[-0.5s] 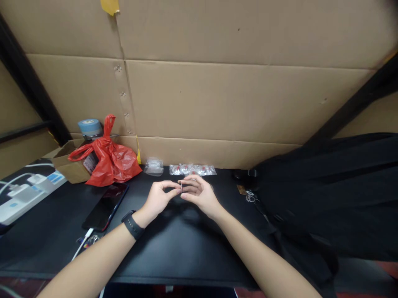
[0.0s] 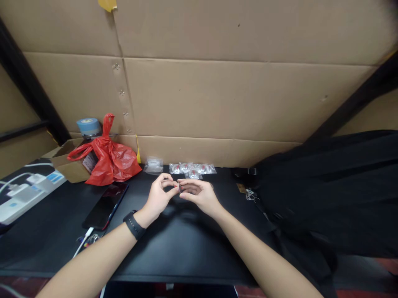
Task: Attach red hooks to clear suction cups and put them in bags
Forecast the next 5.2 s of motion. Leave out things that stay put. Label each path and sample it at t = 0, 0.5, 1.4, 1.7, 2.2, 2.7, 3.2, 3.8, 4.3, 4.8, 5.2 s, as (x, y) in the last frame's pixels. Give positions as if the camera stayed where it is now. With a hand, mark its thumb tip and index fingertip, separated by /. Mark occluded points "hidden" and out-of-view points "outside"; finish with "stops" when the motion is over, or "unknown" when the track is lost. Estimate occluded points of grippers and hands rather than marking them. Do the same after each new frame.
clear suction cup: (180, 190) (180, 189) (180, 188) (184, 193) (181, 208) stops
red hook: (180, 189) (180, 189) (183, 190) (184, 190) (182, 205) stops
clear suction cup: hidden hidden (208, 188) (208, 188) (205, 186) (205, 184) (200, 183) (186, 185) (182, 186) stops
red hook: hidden hidden hidden hidden hidden (162, 194) (163, 193) (178, 188) (179, 187) (181, 187) (183, 188)
left hand: (181, 188)/(172, 182) (182, 187)/(170, 183) (183, 190)/(182, 183) (184, 194)/(183, 192) (186, 203)/(186, 204) (161, 191)/(162, 192) (162, 191)/(161, 193) (178, 190)/(176, 190) (180, 187)/(180, 187) (181, 188)/(182, 190) (180, 187)/(181, 187)
right hand: (179, 198)/(180, 185) (183, 190)/(181, 187) (185, 187)/(184, 191) (188, 186)/(187, 191) (200, 187)/(199, 182) (204, 187)/(202, 184) (198, 186)/(199, 184) (185, 193)/(184, 181) (181, 196)/(183, 183) (183, 190)/(185, 188) (185, 188)/(185, 193)

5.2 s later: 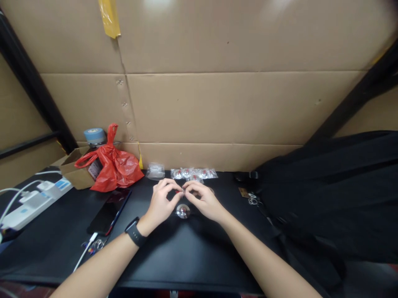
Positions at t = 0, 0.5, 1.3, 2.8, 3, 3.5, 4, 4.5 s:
clear suction cup: (183, 211) (183, 211) (180, 193) (189, 183) (189, 183) (195, 181) (199, 188) (199, 201)
red hook: (183, 210) (180, 203) (176, 194) (185, 188) (185, 188) (190, 185) hidden hidden
clear suction cup: (184, 193) (186, 201) (183, 193) (191, 183) (192, 183) (196, 181) (201, 188) (200, 201)
red hook: (183, 193) (186, 198) (187, 194) (195, 187) (195, 187) (200, 185) (202, 190) (202, 201)
small clear plastic bag: hidden hidden hidden (155, 172) (155, 171) (191, 198) (190, 196) (188, 195)
left hand: (181, 191)/(182, 191) (187, 202)/(187, 198) (178, 192)/(178, 194) (161, 186)/(163, 183) (161, 185)/(162, 177) (186, 209)/(191, 201) (189, 216)/(195, 206) (189, 217)/(197, 209)
right hand: (185, 193)/(185, 198) (186, 193)/(188, 200) (185, 193)/(185, 194) (188, 192)/(189, 182) (189, 192)/(189, 182) (193, 188)/(193, 177) (198, 194)/(192, 181) (199, 210)/(196, 200)

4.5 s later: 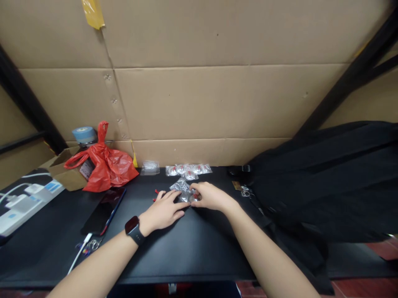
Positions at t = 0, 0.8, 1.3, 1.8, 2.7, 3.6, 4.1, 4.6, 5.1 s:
clear suction cup: (193, 196) (189, 192) (189, 192) (190, 193) (188, 191) (186, 188) (182, 188) stops
clear suction cup: (195, 196) (190, 192) (191, 192) (192, 193) (189, 191) (187, 188) (184, 188) stops
left hand: (184, 213)/(191, 205) (184, 215)/(191, 205) (185, 213)/(187, 199) (187, 212)/(187, 197) (186, 214)/(189, 205) (186, 215)/(187, 201) (185, 210)/(187, 198) (183, 211)/(185, 203) (180, 212)/(182, 207)
right hand: (194, 205)/(191, 195) (195, 198)/(186, 192) (195, 196)/(189, 195) (196, 198)/(188, 195) (194, 196)/(184, 186) (189, 193)/(184, 182) (190, 193)/(183, 185) (187, 193)/(185, 183) (183, 191)/(179, 185)

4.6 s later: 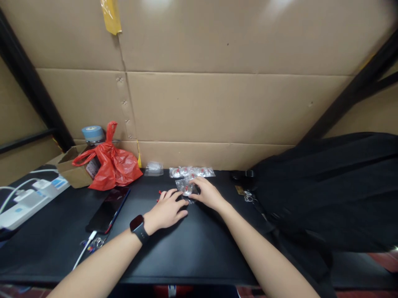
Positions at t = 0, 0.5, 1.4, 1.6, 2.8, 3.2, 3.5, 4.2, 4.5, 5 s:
left hand: (186, 213)/(189, 205) (184, 213)/(186, 209) (176, 198)/(177, 195) (177, 193)/(174, 199) (173, 197)/(182, 193) (176, 201)/(182, 194) (178, 202)/(183, 195) (177, 194)/(180, 189) (175, 196)/(178, 187) (176, 189)/(175, 181)
right hand: (190, 195)/(189, 185) (187, 193)/(183, 187) (187, 195)/(187, 196) (188, 191)/(189, 196) (191, 197)/(179, 190) (184, 201)/(179, 191) (183, 199)/(180, 193) (184, 199)/(181, 186) (185, 198)/(182, 186) (186, 191)/(186, 181)

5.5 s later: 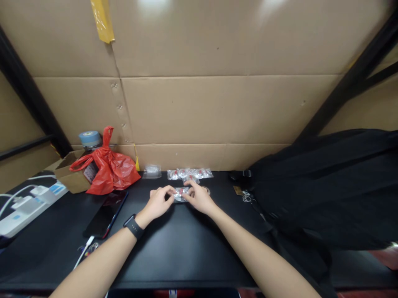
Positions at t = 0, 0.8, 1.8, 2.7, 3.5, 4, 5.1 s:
clear suction cup: (179, 195) (179, 194) (177, 181) stops
clear suction cup: (181, 195) (180, 194) (178, 181) stops
small clear plastic bag: (181, 195) (179, 194) (177, 181) stops
clear suction cup: (206, 190) hidden (204, 190) (191, 189) (177, 190) (179, 190) (184, 205)
red hook: hidden hidden (162, 198) (167, 186) (175, 189) (177, 190) (186, 202)
left hand: (174, 196)/(176, 195) (176, 203)/(180, 201) (165, 190)/(166, 189) (166, 188)/(166, 190) (175, 191)/(177, 193) (176, 192)/(176, 192) (157, 206)/(157, 206)
right hand: (184, 195)/(184, 187) (187, 200)/(184, 200) (204, 194)/(200, 184) (190, 195)/(188, 184) (179, 200)/(179, 187) (178, 194)/(182, 186) (188, 198)/(189, 199)

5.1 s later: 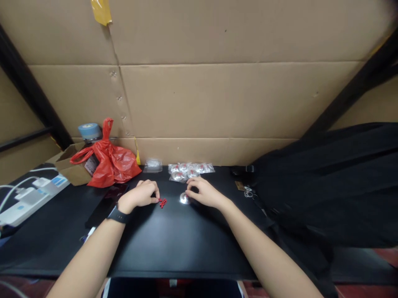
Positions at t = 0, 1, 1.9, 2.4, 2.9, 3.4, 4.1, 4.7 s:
clear suction cup: (185, 199) (184, 198) (184, 198) (184, 198) (184, 198) (184, 198) (184, 198) (181, 187)
red hook: (186, 196) hidden (188, 194) hidden hidden hidden hidden (178, 187)
red hook: (160, 199) (177, 185) (178, 187) (178, 185) (181, 187) hidden hidden (188, 185)
left hand: (158, 200)/(157, 200) (177, 186)/(176, 186) (175, 187)/(178, 187) (175, 185)/(177, 186) (176, 187)/(178, 188) (184, 191)/(186, 183) (180, 188)/(180, 189) (179, 188)/(180, 190)
right hand: (188, 192)/(189, 193) (183, 192)/(184, 176) (178, 196)/(181, 184) (177, 193)/(181, 190) (182, 188)/(179, 189) (186, 187)/(183, 188) (185, 192)/(183, 188) (185, 186)/(186, 188)

